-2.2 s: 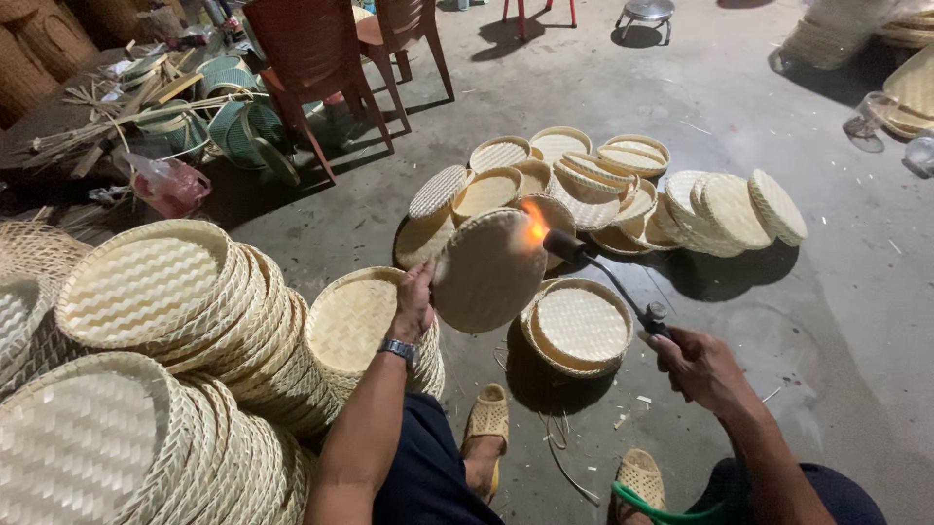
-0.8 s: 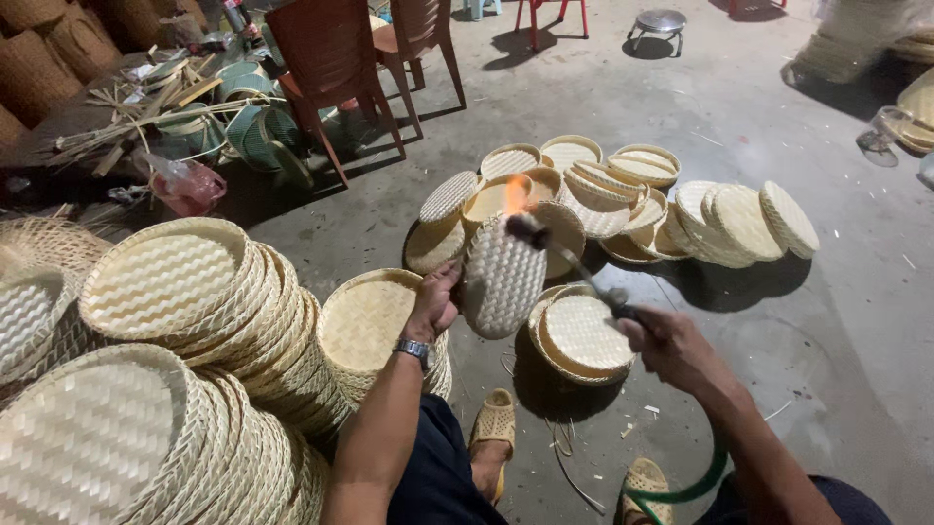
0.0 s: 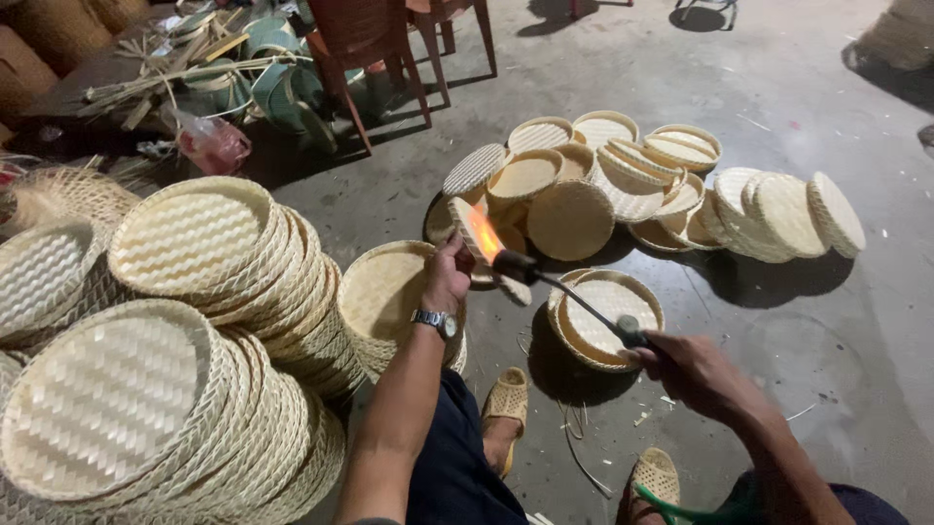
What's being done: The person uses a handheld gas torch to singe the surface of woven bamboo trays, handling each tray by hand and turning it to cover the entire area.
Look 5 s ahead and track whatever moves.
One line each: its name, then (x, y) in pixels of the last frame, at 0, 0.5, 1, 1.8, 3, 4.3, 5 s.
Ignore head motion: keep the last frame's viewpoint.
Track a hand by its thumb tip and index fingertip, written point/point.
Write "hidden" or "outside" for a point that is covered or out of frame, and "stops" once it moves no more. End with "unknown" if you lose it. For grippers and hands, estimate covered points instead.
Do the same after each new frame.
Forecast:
gas torch with green hose: (587, 306) (593, 317) (635, 290) (713, 287) (758, 278) (673, 291) (633, 294)
round woven bamboo tray: (486, 251) (488, 247) (492, 257) (402, 281) (390, 284) stops
round woven bamboo tray: (610, 314) (610, 314) (610, 314) (610, 314) (605, 319) (545, 186) (504, 189)
left hand: (457, 227)/(466, 217) (449, 224)/(458, 222) (486, 239)/(488, 232) (409, 327)/(416, 331) (570, 336)/(555, 334) (508, 234)/(489, 231) (458, 235)/(454, 243)
right hand: (640, 352)/(635, 364) (648, 362)/(638, 363) (676, 341)/(667, 339) (751, 346)/(753, 373) (763, 336)/(750, 351) (693, 355)/(688, 351) (662, 345)/(657, 330)

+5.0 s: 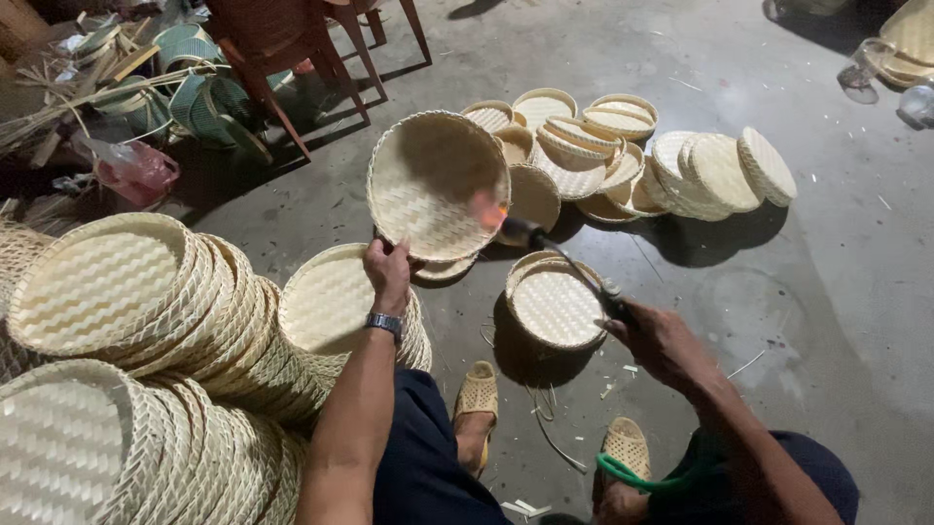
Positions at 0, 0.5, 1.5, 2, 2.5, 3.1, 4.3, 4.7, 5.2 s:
gas torch with green hose: (581, 274) (566, 281) (592, 243) (593, 228) (548, 226) (540, 287) (658, 188) (634, 189) (559, 258)
round woven bamboo tray: (438, 187) (440, 191) (460, 211) (472, 228) (490, 240) (467, 210) (536, 209) (544, 295) (494, 224)
left hand: (405, 236)/(402, 245) (406, 237)/(402, 241) (418, 242)/(410, 246) (425, 245)/(419, 248) (437, 246)/(432, 250) (421, 240)/(423, 240) (502, 277)/(490, 254) (465, 247)/(477, 247) (429, 232)/(429, 218)
right hand: (612, 320)/(607, 306) (602, 324)/(603, 323) (616, 283)/(621, 285) (611, 271)/(623, 278) (572, 270)/(576, 261) (582, 328)/(571, 321) (601, 246)/(608, 254) (620, 273)/(629, 267) (604, 307)/(595, 301)

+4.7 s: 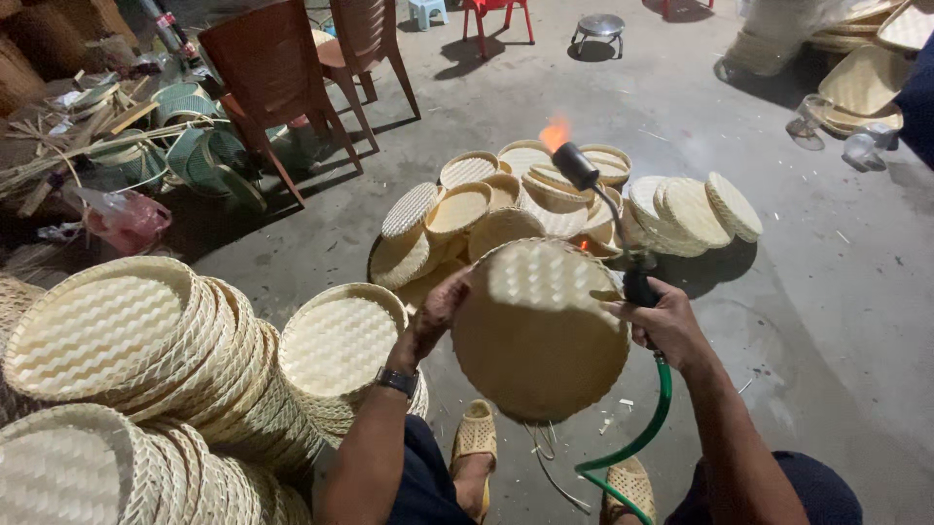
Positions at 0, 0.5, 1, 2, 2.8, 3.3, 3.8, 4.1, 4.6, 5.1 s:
gas torch with green hose: (619, 227) (553, 293) (525, 318) (530, 325) (634, 259) (632, 285) (579, 286) (551, 291) (547, 295) (556, 292)
round woven bamboo tray: (540, 330) (489, 262) (426, 237) (414, 254) (453, 299) (525, 351) (496, 392) (478, 407) (474, 417) (483, 413)
left hand: (461, 285)/(472, 285) (425, 272)/(425, 259) (379, 272)/(370, 259) (369, 283)/(360, 276) (387, 301)/(379, 280) (453, 391)/(426, 358) (430, 380)/(392, 335) (409, 365)/(400, 342) (395, 348)/(394, 356) (384, 345)/(394, 343)
right hand: (611, 306)/(619, 300) (599, 339)/(589, 334) (569, 366)/(564, 369) (577, 361)/(577, 368) (629, 318)/(632, 329) (615, 356)/(613, 352) (572, 366)/(577, 361) (550, 372)/(554, 363) (545, 378)/(551, 367) (552, 375)/(556, 361)

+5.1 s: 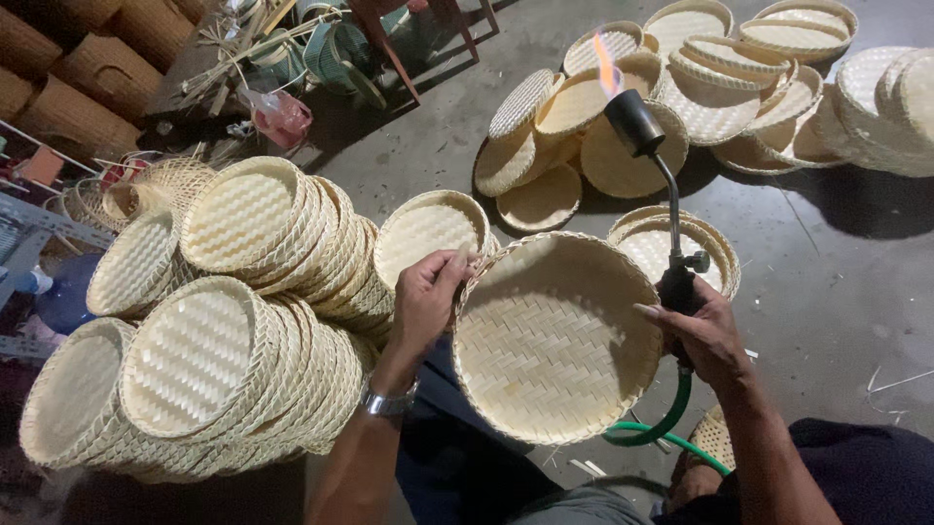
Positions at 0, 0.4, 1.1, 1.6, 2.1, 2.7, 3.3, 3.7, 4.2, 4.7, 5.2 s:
gas torch with green hose: (674, 214) (706, 209) (632, 267) (671, 238) (668, 255) (597, 255) (610, 276) (641, 268) (681, 233) (637, 228) (811, 213)
round woven bamboo tray: (558, 337) (577, 306) (512, 215) (522, 216) (510, 204) (533, 192) (490, 165) (479, 159) (492, 164) (500, 163) (425, 210)
left hand: (460, 257)/(473, 255) (556, 432)/(554, 389) (480, 238)/(481, 219) (453, 230)/(464, 216) (440, 227)/(447, 215) (482, 223)/(490, 213) (445, 211)/(452, 193) (424, 215)/(432, 196) (427, 216)/(432, 197) (461, 204)/(458, 183) (450, 254)/(457, 254)
right hand: (649, 310)/(658, 295) (669, 295)/(679, 294) (692, 331)/(678, 334) (696, 303)/(682, 302) (708, 326)/(696, 337) (647, 308)/(643, 310) (660, 338)/(661, 346) (691, 331)/(690, 338) (722, 302)/(712, 297) (683, 289)/(681, 278) (831, 291)/(835, 319)

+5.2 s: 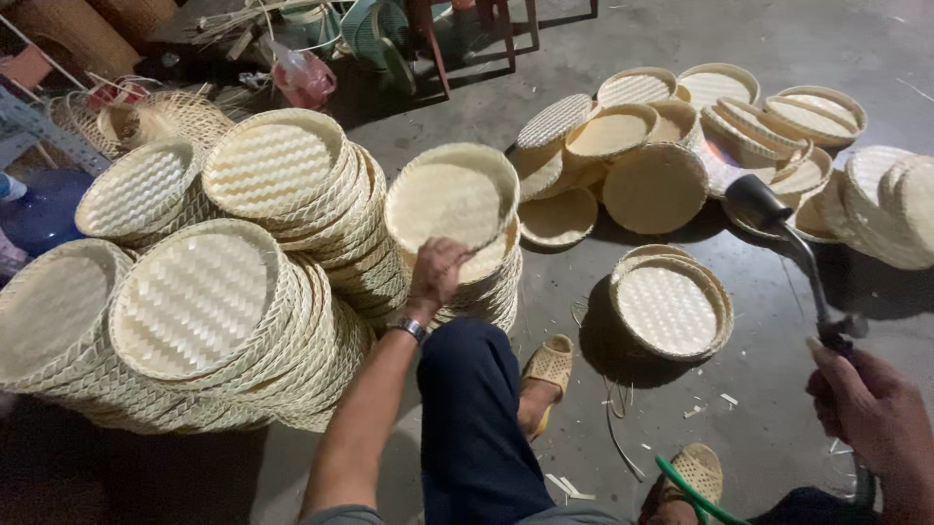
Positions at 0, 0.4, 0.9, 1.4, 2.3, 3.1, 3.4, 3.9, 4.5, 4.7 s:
gas torch with green hose: (814, 280) (823, 280) (861, 267) (923, 297) (884, 305) (716, 237) (756, 256) (742, 221) (760, 252) (761, 249)
round woven bamboo tray: (452, 201) (454, 230) stops
round woven bamboo tray: (671, 306) (671, 306) (671, 306) (656, 310) (649, 295) (665, 192) (641, 190) (640, 189) (621, 160) (616, 154)
left hand: (461, 250)/(467, 252) (464, 286)/(467, 273) (513, 258)/(516, 235) (615, 319)/(596, 314) (610, 317)/(599, 313) (590, 211)/(592, 196) (573, 215)/(570, 204) (569, 217)/(565, 207) (553, 204)/(545, 194) (549, 201)/(542, 192)
right hand: (821, 354)/(818, 381) (830, 354)/(821, 384) (825, 342)/(821, 363) (864, 373)/(854, 392) (849, 365)/(832, 387) (715, 305)/(709, 301) (743, 323)/(733, 326) (735, 292)/(730, 297) (756, 315)/(747, 325) (754, 313)/(748, 325)

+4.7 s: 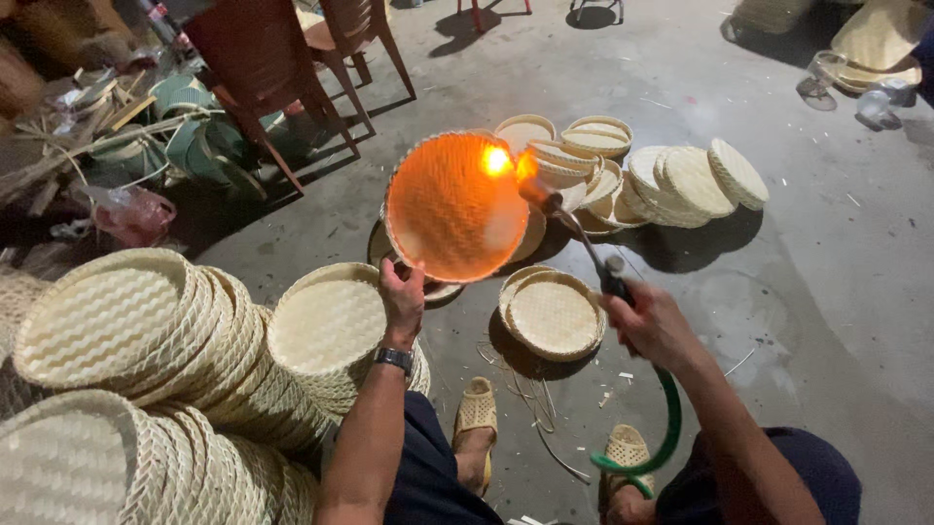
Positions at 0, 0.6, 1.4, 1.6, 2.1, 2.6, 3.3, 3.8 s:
gas torch with green hose: (590, 248) (576, 256) (639, 246) (657, 242) (655, 232) (579, 288) (508, 304) (558, 268)
round woven bamboo tray: (457, 207) (445, 208) (525, 263) (543, 273) (571, 342) (509, 293) (474, 275) (470, 271)
left hand: (420, 261)/(411, 256) (422, 268)/(410, 262) (526, 335)/(525, 321) (540, 344)/(533, 333) (476, 339)/(484, 315) (449, 320)/(446, 312) (428, 324)/(434, 314) (429, 331)/(436, 315)
right hand: (605, 299)/(606, 310) (596, 313)/(593, 320) (599, 297)/(605, 308) (617, 295)/(623, 301) (648, 310)/(654, 301) (616, 347)/(607, 351) (553, 346)/(545, 347) (576, 321)/(582, 338)

